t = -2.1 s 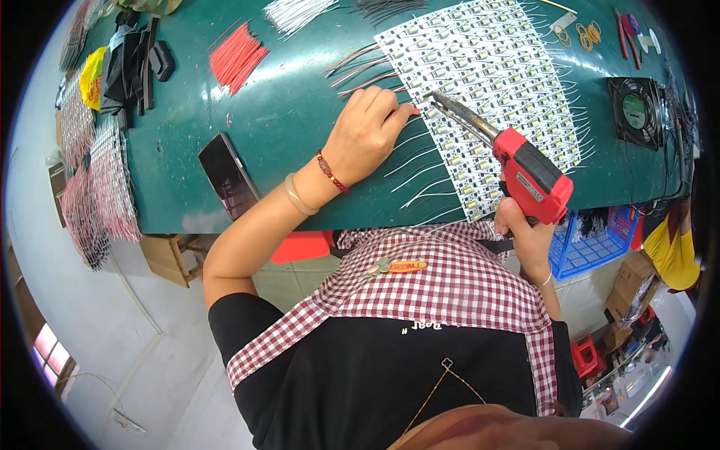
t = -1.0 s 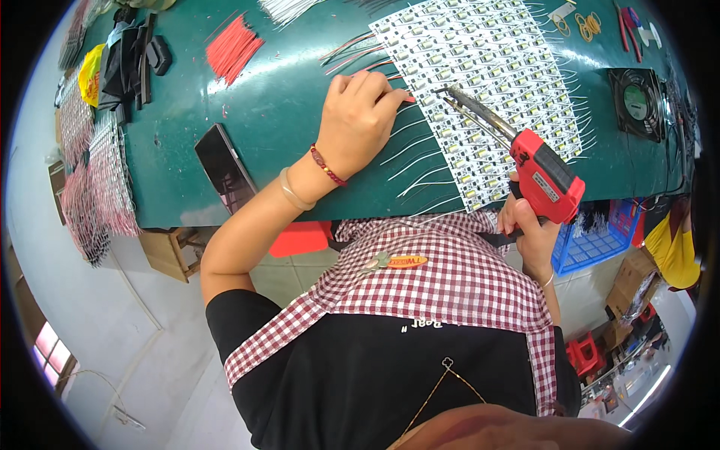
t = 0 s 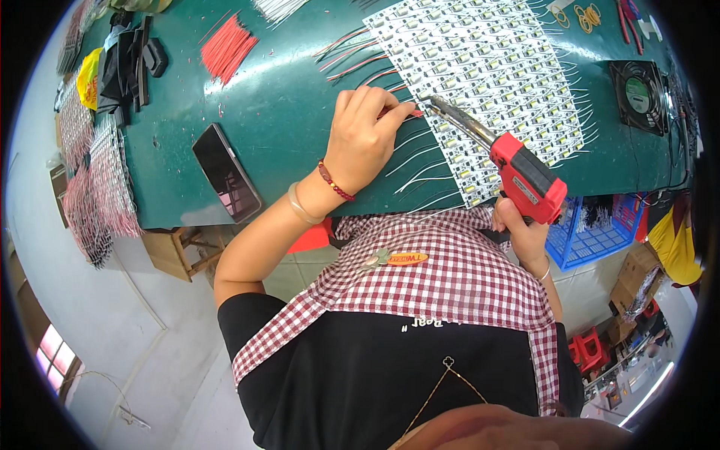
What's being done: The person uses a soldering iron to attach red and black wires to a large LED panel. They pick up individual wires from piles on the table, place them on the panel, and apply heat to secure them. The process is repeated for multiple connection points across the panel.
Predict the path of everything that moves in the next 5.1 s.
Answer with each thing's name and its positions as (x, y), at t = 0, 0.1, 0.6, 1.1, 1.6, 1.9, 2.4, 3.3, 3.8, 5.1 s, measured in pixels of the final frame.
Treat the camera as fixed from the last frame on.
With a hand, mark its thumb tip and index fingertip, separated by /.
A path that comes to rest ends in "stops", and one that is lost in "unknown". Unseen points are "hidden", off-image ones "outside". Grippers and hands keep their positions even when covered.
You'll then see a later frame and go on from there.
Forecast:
red soldering gun: (519, 171) (517, 173) (521, 175) (525, 174) (530, 178) (520, 186) (522, 190) (523, 205) (523, 207) (526, 218)
small bunch of red wires: (414, 114) (413, 114) (414, 110) (414, 110) (418, 113) (419, 121) (418, 121) (426, 135) (425, 134) (429, 146)
left hand: (392, 118)/(412, 107) (392, 118)/(411, 107) (393, 115)/(411, 106) (394, 114)/(411, 106) (397, 119)/(412, 111) (400, 130)/(417, 122) (399, 130)/(417, 122) (407, 145)/(423, 135) (406, 143)/(421, 135) (412, 153)/(424, 147)
right hand: (498, 202)/(498, 198) (498, 201)/(498, 193) (496, 206)/(498, 197) (500, 205)/(501, 189) (507, 208)/(506, 197) (498, 216)/(499, 210) (496, 221)/(496, 210) (497, 234)/(497, 225) (498, 233)/(497, 226) (500, 240)/(497, 233)

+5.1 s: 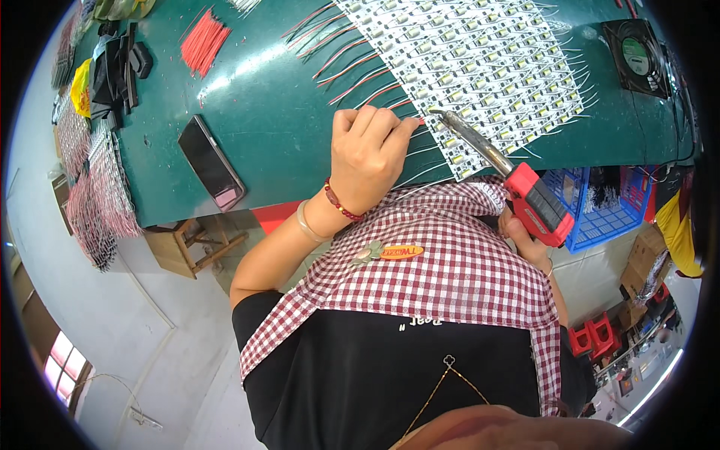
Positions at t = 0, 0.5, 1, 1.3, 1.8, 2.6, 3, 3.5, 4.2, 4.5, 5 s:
red soldering gun: (531, 197) (532, 205) (528, 207) (524, 206) (535, 207) (523, 213) (527, 213) (530, 210) (527, 219) (523, 219) (531, 226)
small bunch of red wires: (420, 121) (428, 136) (427, 133) (427, 133) (427, 131) (433, 141) (430, 139) (426, 138) (432, 148) (430, 144) (432, 151)
left hand: (402, 130)/(414, 123) (408, 143)/(424, 137) (409, 142)/(422, 136) (409, 141)/(422, 135) (408, 138)/(420, 133) (412, 154)/(428, 145) (410, 150)/(426, 140) (408, 148)/(423, 139) (410, 160)/(427, 149) (409, 155)/(426, 146) (412, 161)/(430, 156)
right hand: (503, 222)/(500, 214) (506, 231)/(503, 218) (500, 232)/(499, 218) (500, 233)/(498, 217) (508, 232)/(505, 218) (497, 238)/(496, 228) (501, 236)/(499, 226) (504, 234)/(501, 220) (500, 246)/(501, 237) (496, 246)/(498, 233) (502, 245)/(505, 235)

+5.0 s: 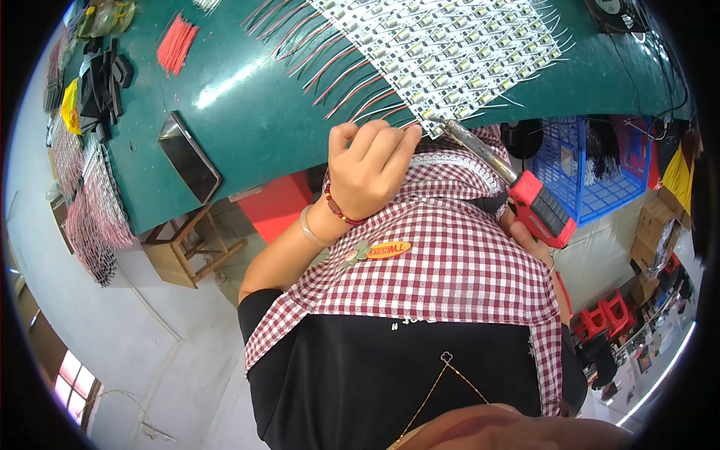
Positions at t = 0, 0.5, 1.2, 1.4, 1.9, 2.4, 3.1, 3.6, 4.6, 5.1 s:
red soldering gun: (534, 201) (527, 212) (530, 216) (534, 209) (537, 209) (577, 186) (581, 4) (571, 18) (578, 31) (579, 31)
small bunch of red wires: (419, 126) (427, 139) (429, 138) (426, 139) (426, 139) hidden hidden hidden hidden hidden
left hand: (398, 140)/(416, 132) (407, 149)/(423, 141) (409, 146)/(423, 140) (407, 147)/(421, 141) (407, 148)/(421, 143) (383, 166)/(409, 152) (318, 371)/(344, 357) (265, 334)/(281, 291) (259, 7)/(251, 7) outside
right hand: (506, 225)/(508, 214) (502, 235)/(506, 223) (503, 236)/(508, 222) (504, 235)/(507, 223) (510, 233)/(507, 226) (559, 210)/(546, 170) (581, 15)/outside (564, 28)/(540, 10) (576, 46)/(553, 26) unknown

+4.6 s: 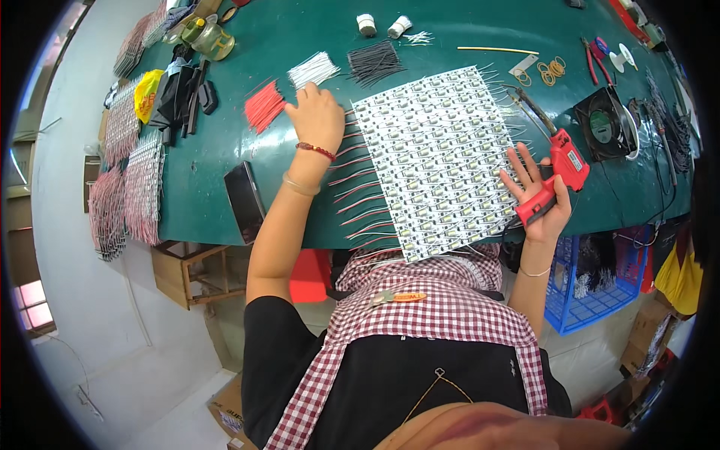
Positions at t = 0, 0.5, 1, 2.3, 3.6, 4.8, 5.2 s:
left hand: (334, 103)/(328, 101) (388, 98)/(382, 96) (376, 112)/(373, 103) (363, 136)/(357, 134) (364, 164)/(360, 163) (387, 176)/(384, 176) (417, 193)/(413, 185)

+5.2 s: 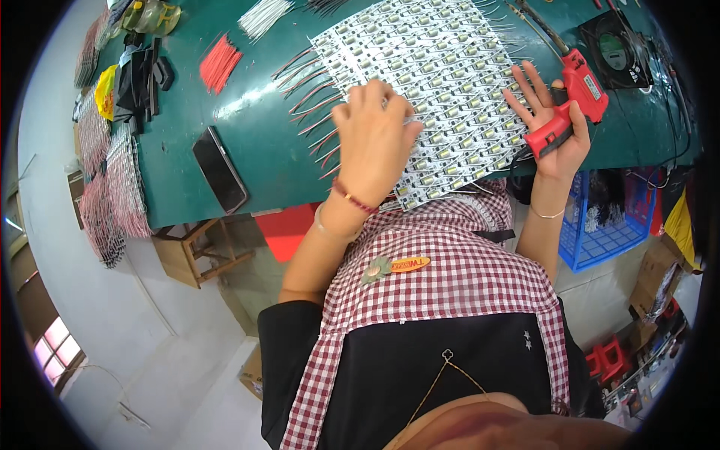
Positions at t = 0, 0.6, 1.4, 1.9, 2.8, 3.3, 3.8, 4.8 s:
left hand: (407, 124)/(401, 115) (412, 139)/(409, 132) (425, 159)/(421, 154) (433, 171)/(428, 166) (438, 179)/(435, 172) (412, 181)/(411, 183) (444, 200)/(446, 194) outside

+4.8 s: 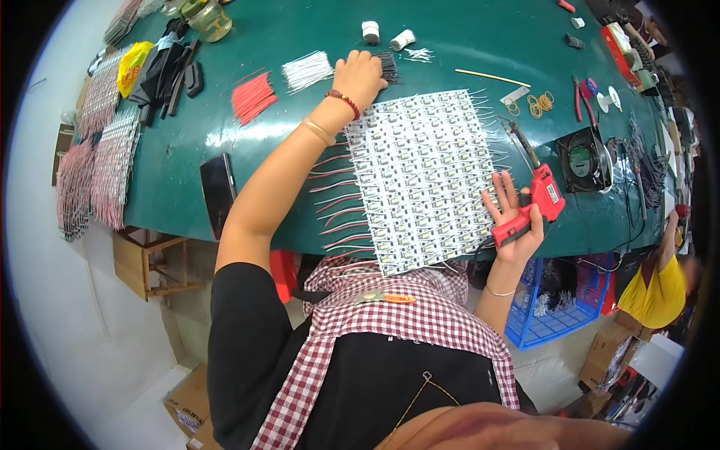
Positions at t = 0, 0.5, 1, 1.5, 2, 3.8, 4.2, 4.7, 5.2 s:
red soldering gun: (543, 197) (543, 197) (543, 197) (549, 194) (566, 179) (438, 148) (435, 150) (439, 147) (443, 145)
small bunch of black wires: hidden (387, 69) (357, 68) (348, 69) (347, 88) (365, 114) stops
left hand: (382, 82)/(377, 73) (385, 82)/(388, 75) (355, 70)/(364, 67) (350, 74)/(357, 65) (347, 92)/(353, 87) (349, 120)/(362, 114) stops

